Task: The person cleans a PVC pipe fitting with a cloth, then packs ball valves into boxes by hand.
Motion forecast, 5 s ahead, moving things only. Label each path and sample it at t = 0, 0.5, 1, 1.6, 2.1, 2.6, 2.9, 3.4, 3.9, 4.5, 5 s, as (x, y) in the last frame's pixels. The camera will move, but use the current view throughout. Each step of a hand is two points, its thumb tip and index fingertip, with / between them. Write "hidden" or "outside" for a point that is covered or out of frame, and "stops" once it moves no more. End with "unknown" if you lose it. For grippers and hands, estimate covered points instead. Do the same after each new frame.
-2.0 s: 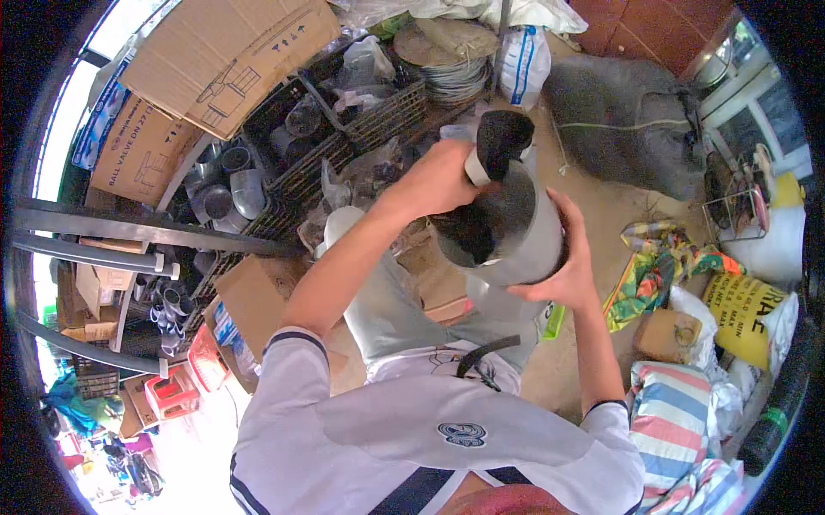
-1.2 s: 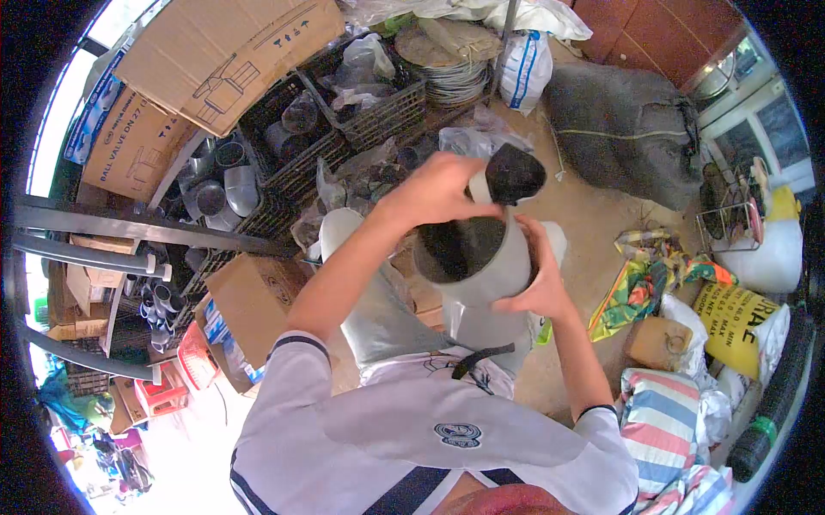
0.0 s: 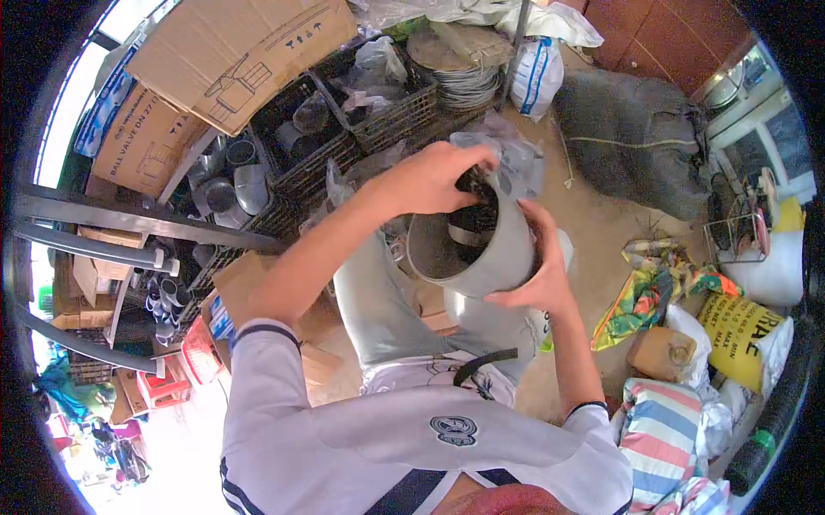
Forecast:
large gray PVC elbow fitting: (477, 248) (461, 266) (475, 260) (475, 248) (471, 278) (505, 221) (495, 225) (487, 243) stops
black cloth with white band: (472, 212) (421, 258) (456, 230) (465, 212) (436, 278) (417, 260) (359, 180) (481, 185) (493, 185) (464, 148) (487, 188)
left hand: (469, 202)/(494, 171) (429, 258)/(428, 246) (457, 222)/(469, 197) (462, 207)/(481, 181) (442, 272)/(442, 261) (392, 246)/(402, 235) (320, 171)/(342, 153) (472, 197)/(478, 187) (477, 188)/(492, 154) (464, 155)/(452, 161) (485, 199)/(483, 178)
right hand: (491, 297)/(525, 202) (480, 309)/(483, 234) (496, 309)/(503, 215) (482, 294)/(509, 198) (489, 319)/(481, 250) (499, 284)/(548, 200) (492, 283)/(559, 204) (491, 294)/(552, 199) (491, 287)/(539, 196) (489, 295)/(537, 204) (487, 287)/(536, 201)

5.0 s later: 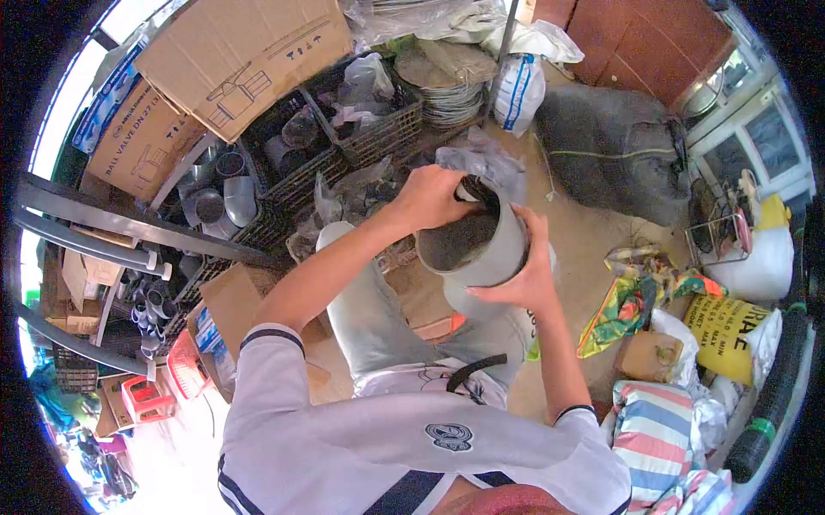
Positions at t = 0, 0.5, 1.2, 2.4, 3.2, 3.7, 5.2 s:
large gray PVC elbow fitting: (477, 245) (483, 245) (491, 232) (470, 297) (450, 287) (459, 292) (492, 273)
black cloth with white band: (474, 196) (475, 201) (476, 194) (495, 236) (477, 216) (497, 227) (534, 243)
left hand: (472, 206)/(471, 186) (458, 201)/(471, 186) (470, 212)/(465, 195) (476, 292)/(507, 272) (475, 225)/(457, 221) (477, 242)/(483, 219) (487, 243)/(535, 231)
right hand: (477, 287)/(522, 204) (482, 285)/(530, 202) (480, 275)/(522, 212) (501, 267)/(489, 256) (456, 274)/(494, 245) (483, 280)/(501, 242) (526, 245)/(521, 231)

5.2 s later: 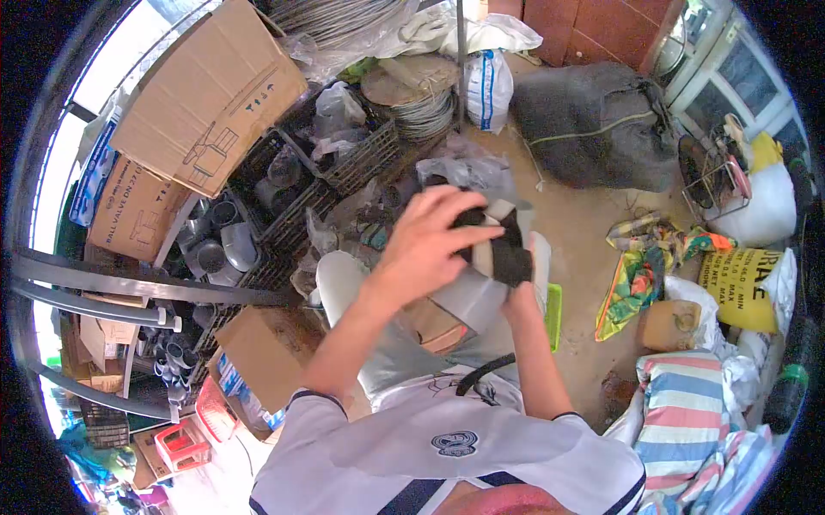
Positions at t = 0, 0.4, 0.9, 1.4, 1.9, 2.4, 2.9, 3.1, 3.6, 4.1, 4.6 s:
large gray PVC elbow fitting: (480, 277) (493, 227) (459, 278) (500, 258) (491, 248) (507, 235) (477, 252) (484, 248) (471, 274) (485, 263) (443, 261)
black cloth with white band: (500, 242) (496, 241) (463, 228) (442, 266) (485, 252) (449, 260) (438, 225) (455, 218) (425, 204) (424, 270) (393, 254)
left hand: (455, 251)/(497, 230) (483, 270)/(515, 246) (443, 243)/(469, 222) (442, 262)/(447, 243) (455, 277)/(492, 249) (442, 270)/(448, 248) (435, 231)/(448, 214) (457, 238)/(470, 211) (432, 232)/(426, 223) (425, 295)/(416, 275) (392, 245)/(419, 240)
right hand: (507, 243)/(502, 230) (477, 268)/(526, 218) (485, 268)/(501, 233) (449, 276)/(453, 261) (524, 255)/(491, 239) (519, 254)/(491, 237) (532, 241)/(490, 223) (527, 245)/(486, 227) (528, 268)/(484, 250) (530, 255)/(498, 239) (490, 248)/(503, 210)

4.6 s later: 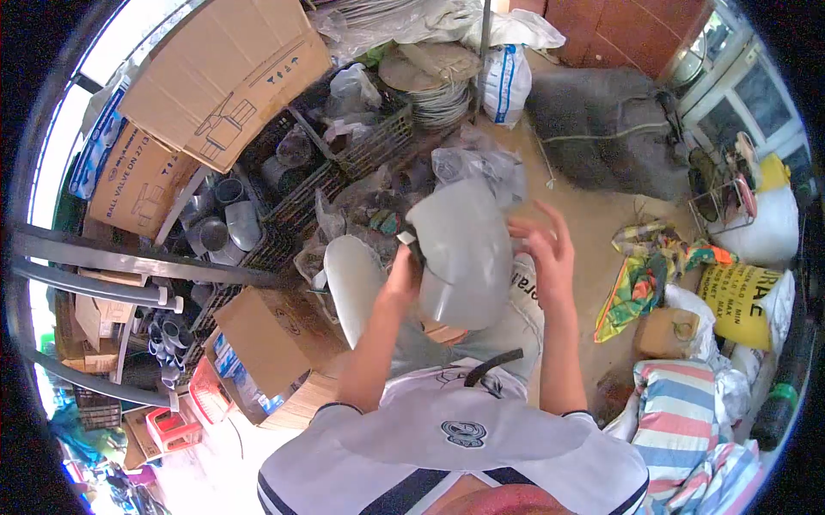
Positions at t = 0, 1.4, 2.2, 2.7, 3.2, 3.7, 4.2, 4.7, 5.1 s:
large gray PVC elbow fitting: (462, 252) (512, 241) (514, 237) (531, 250) (502, 270) (491, 278) (489, 275) (513, 247) (483, 264)
black cloth with white band: (411, 242) (501, 309) (501, 269) (462, 221) (492, 171) (519, 213) (504, 199) (498, 263) (487, 192)
left hand: (413, 232)/(438, 229) (480, 326)/(534, 298) (501, 322)/(539, 293) (457, 203)/(455, 199) (507, 198)/(498, 163) (530, 248)/(543, 198) (500, 222)/(515, 184) (490, 290)/(493, 255) (487, 208)/(487, 169)
right hand: (516, 243)/(529, 206) (566, 269)/(531, 242) (563, 269)/(522, 244) (553, 266)/(519, 240) (546, 265)/(518, 241) (552, 274)/(511, 242) (551, 270)/(504, 248) (546, 267)/(513, 240) (532, 273)/(498, 254)

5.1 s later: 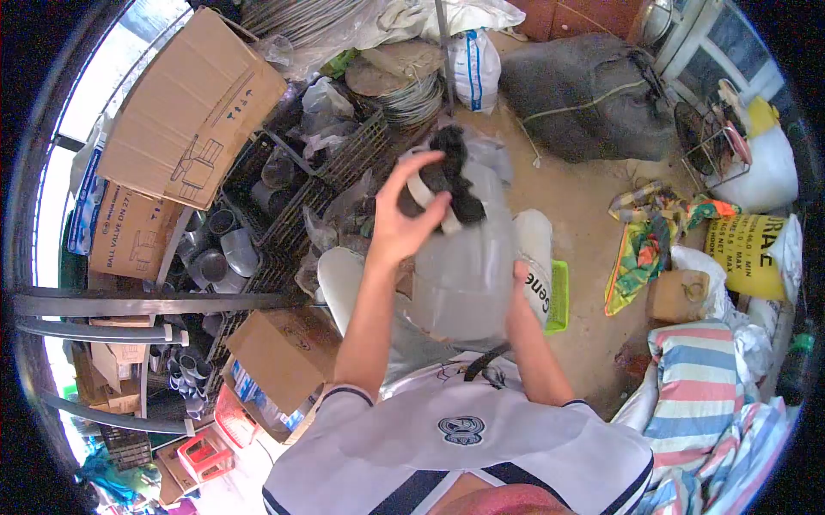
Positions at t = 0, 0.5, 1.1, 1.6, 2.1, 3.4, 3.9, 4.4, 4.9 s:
large gray PVC elbow fitting: (464, 257) (475, 227) (492, 244) (500, 228) (436, 251) (384, 223) (389, 239) (407, 247) (419, 224)
black cloth with white band: (443, 187) (458, 250) (507, 272) (473, 275) (419, 265) (377, 282) (394, 265) (452, 170) (501, 170)
left hand: (446, 203)/(438, 163) (459, 278)/(456, 237) (484, 314)/(511, 280) (454, 299)/(461, 197) (412, 252)/(416, 251) (365, 257)/(349, 225) (332, 275)/(350, 243) (424, 284)/(353, 221) (342, 274)/(375, 238)
right hand: (514, 259)/(480, 244) (493, 250)/(509, 216) (537, 241)/(497, 239) (513, 231)/(499, 223) (478, 227)/(490, 203) (423, 276)/(387, 259) (428, 295)/(406, 255) (432, 174)/(442, 154) (507, 160)/(474, 152)

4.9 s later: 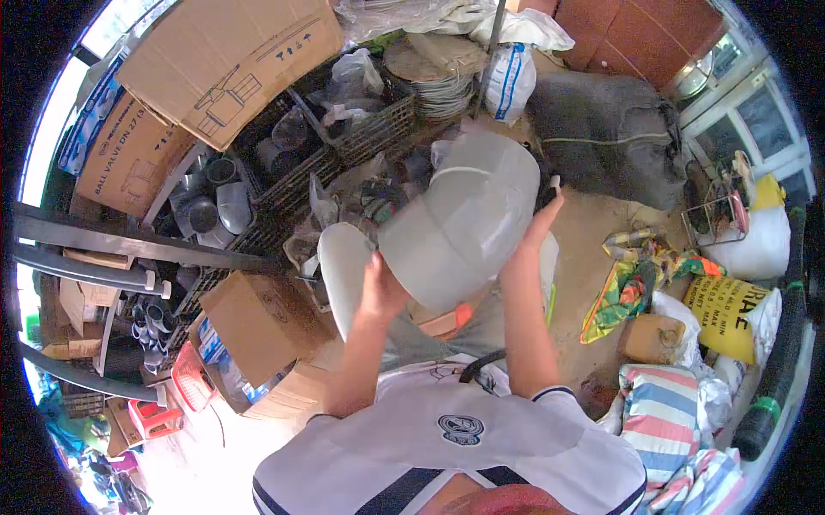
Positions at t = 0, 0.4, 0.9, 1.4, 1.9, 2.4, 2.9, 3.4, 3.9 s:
large gray PVC elbow fitting: (462, 219) (447, 213) (459, 212) (457, 237) (460, 256) (431, 270) (433, 241) (405, 202) (406, 191)
black cloth with white band: (547, 187) (523, 195) (517, 158) (473, 166) (447, 205) (472, 234) (464, 213) (525, 227) (523, 225)
left hand: (375, 253)/(407, 223) (384, 253)/(401, 220) (462, 267)/(405, 206) (474, 284)/(415, 226) (470, 292)/(427, 238) (423, 281)/(393, 252) (417, 238)/(405, 230) (404, 179)/(388, 183) (416, 162)/(389, 176)
right hand: (555, 179)/(525, 163) (523, 200)/(530, 188) (504, 183)/(517, 151) (476, 178)/(483, 153) (440, 208)/(444, 187) (482, 242)/(487, 233) (471, 212)/(473, 193) (534, 214)/(535, 215) (528, 217)/(531, 217)

